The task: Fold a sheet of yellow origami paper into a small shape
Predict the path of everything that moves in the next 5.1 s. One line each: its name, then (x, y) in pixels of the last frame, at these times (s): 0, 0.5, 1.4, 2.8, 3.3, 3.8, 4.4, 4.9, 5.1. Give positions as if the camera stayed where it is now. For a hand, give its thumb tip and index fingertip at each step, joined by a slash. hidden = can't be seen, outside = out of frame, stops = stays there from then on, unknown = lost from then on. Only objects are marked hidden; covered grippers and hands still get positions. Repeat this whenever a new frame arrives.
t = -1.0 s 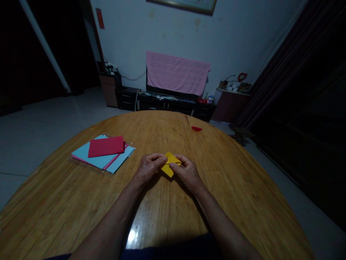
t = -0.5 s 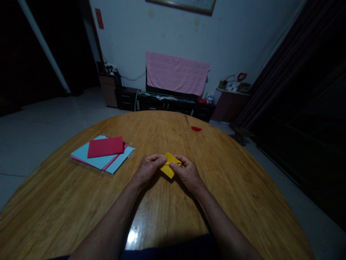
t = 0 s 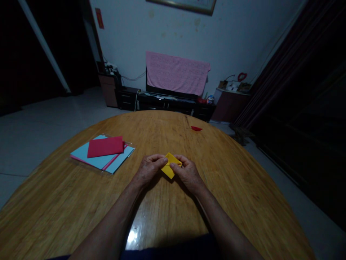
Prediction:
left hand: (169, 160)/(168, 161) (170, 160)/(169, 161) (167, 159)/(167, 160) (165, 158)/(165, 160) (169, 163)/(168, 163) (171, 164)/(171, 165) (169, 166)/(167, 167) stops
right hand: (170, 164)/(170, 159) (171, 163)/(172, 159) (174, 161)/(176, 156) (173, 163)/(173, 159) (175, 162)/(175, 160) (171, 164)/(170, 163) (173, 164)/(172, 166) stops

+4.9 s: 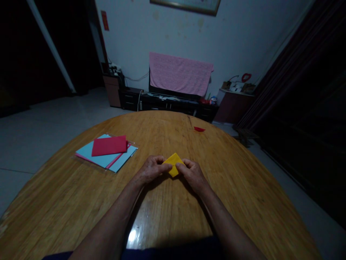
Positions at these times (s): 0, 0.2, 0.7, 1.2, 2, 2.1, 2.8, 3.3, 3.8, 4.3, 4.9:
folded yellow origami paper: (174, 163) (175, 163) (175, 163) (177, 165) (176, 165) (175, 165) (181, 155) (181, 155) (177, 158) stops
left hand: (172, 167)/(170, 167) (172, 168)/(172, 162) (169, 164)/(166, 167) (171, 165)/(168, 168) (172, 164)/(168, 168) (172, 165)/(168, 169) (171, 157)/(172, 163) (172, 158)/(170, 163) (169, 158)/(166, 162) (170, 158)/(168, 159) (173, 161)/(170, 158)
right hand: (177, 163)/(175, 166) (178, 162)/(177, 165) (177, 163)/(175, 164) (176, 164)/(174, 166) (176, 164)/(173, 165) (175, 165)/(173, 165) (183, 157)/(181, 156) (179, 160)/(178, 160) (184, 158)/(187, 157) (180, 160)/(180, 157) (179, 163)/(177, 159)

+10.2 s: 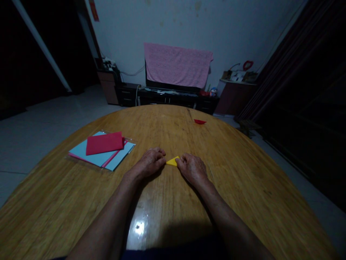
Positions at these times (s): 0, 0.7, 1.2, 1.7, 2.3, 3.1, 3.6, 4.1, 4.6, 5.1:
left hand: (165, 159)/(163, 166) (166, 162)/(164, 169) (167, 162)/(164, 168) (165, 162)/(163, 169) (167, 162)/(164, 168) (167, 162)/(165, 167) (168, 162)/(166, 165) (168, 162)/(169, 164) stops

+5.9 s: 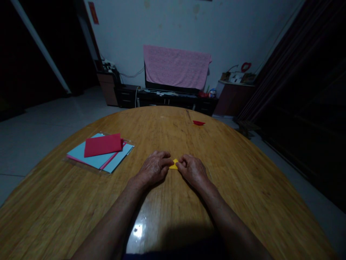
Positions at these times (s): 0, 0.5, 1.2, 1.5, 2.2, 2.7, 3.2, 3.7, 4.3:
left hand: (167, 166)/(173, 165) (168, 167)/(176, 169) (169, 167)/(178, 166) (171, 167)/(177, 165) (173, 166)/(177, 166) stops
right hand: (179, 163)/(180, 165) (180, 163)/(178, 163) (183, 163)/(180, 165) (184, 162)/(180, 163) (186, 167)/(187, 171) (185, 168)/(186, 170) (185, 169)/(185, 171) (184, 164)/(186, 170) (184, 165)/(187, 170)

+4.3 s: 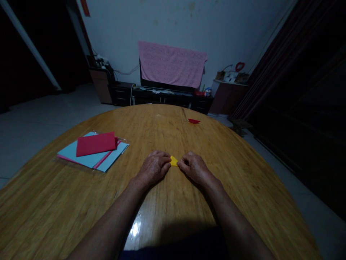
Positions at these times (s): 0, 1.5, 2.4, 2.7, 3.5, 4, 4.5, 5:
left hand: (170, 163)/(173, 162) (172, 163)/(172, 168) (171, 163)/(173, 166) (171, 163)/(173, 166) (171, 163)/(174, 165) (170, 163)/(175, 162) (169, 164)/(173, 152) (167, 165)/(172, 152)
right hand: (179, 162)/(182, 167) (179, 163)/(184, 169) (179, 163)/(180, 165) (178, 165)/(178, 165) (178, 165)/(178, 165) (176, 167)/(179, 165) (175, 165)/(177, 163) (176, 166)/(176, 163)

